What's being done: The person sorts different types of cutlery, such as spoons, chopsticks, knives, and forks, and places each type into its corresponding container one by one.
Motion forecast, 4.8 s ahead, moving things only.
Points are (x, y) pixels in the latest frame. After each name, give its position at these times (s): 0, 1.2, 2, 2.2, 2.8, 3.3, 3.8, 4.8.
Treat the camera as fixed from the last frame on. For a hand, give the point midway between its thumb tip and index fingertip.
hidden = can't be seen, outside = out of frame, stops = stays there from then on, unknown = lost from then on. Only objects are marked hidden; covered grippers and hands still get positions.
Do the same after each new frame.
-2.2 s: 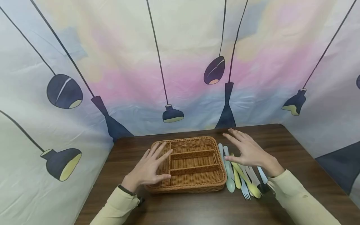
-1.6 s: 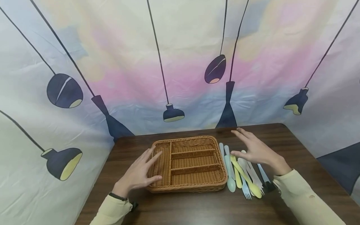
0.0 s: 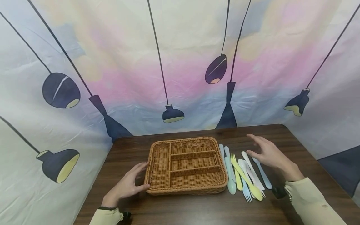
right hand: (244, 144) (248, 149) (247, 155) (247, 156) (247, 157) (250, 159) (250, 160) (254, 162)

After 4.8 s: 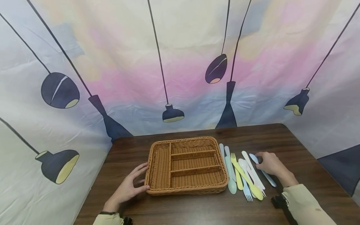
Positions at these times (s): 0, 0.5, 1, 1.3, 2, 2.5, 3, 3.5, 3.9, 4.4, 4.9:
light blue plastic spoon: (263, 171) (257, 160) (257, 159) (257, 157) (253, 152) (247, 150) (243, 148) (236, 148) (229, 147) (222, 148) (215, 151)
right hand: (254, 162) (255, 161) (255, 160) (255, 158) (251, 153) (246, 150) (241, 150) (233, 148) (226, 148) (218, 149) (211, 152)

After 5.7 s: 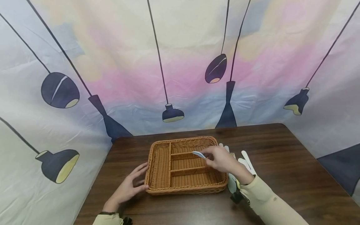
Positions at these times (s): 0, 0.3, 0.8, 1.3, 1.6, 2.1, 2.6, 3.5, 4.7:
light blue plastic spoon: (202, 156) (199, 158) (195, 162) (192, 165) (191, 166) (195, 180) stops
right hand: (198, 157) (195, 159) (191, 163) (188, 166) (186, 168) (187, 172) (187, 171) (194, 163) (219, 159)

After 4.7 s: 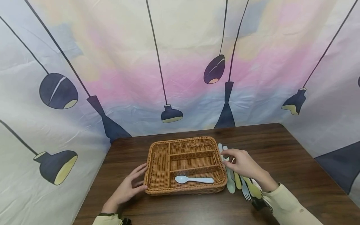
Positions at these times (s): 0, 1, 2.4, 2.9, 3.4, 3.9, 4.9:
right hand: (218, 159) (231, 157) (242, 156) (244, 158) (243, 161) (240, 163) (236, 168)

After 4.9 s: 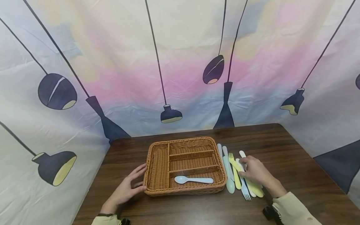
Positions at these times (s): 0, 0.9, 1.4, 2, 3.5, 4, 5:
yellow plastic spoon: (247, 179) (248, 173) (245, 181) (243, 179) (236, 164) (225, 161) (205, 163)
right hand: (235, 168) (237, 165) (232, 169) (232, 179) (228, 164) (216, 161) (196, 164)

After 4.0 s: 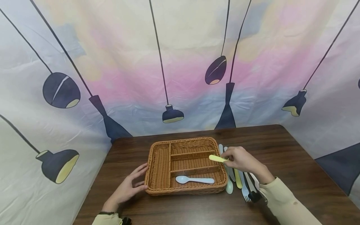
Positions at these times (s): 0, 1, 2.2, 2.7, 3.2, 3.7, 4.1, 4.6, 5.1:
yellow plastic spoon: (227, 162) (207, 163) (197, 184) stops
right hand: (218, 161) (197, 164) (185, 173) (186, 170) (192, 166) (204, 163) (210, 163) (221, 162) (229, 162)

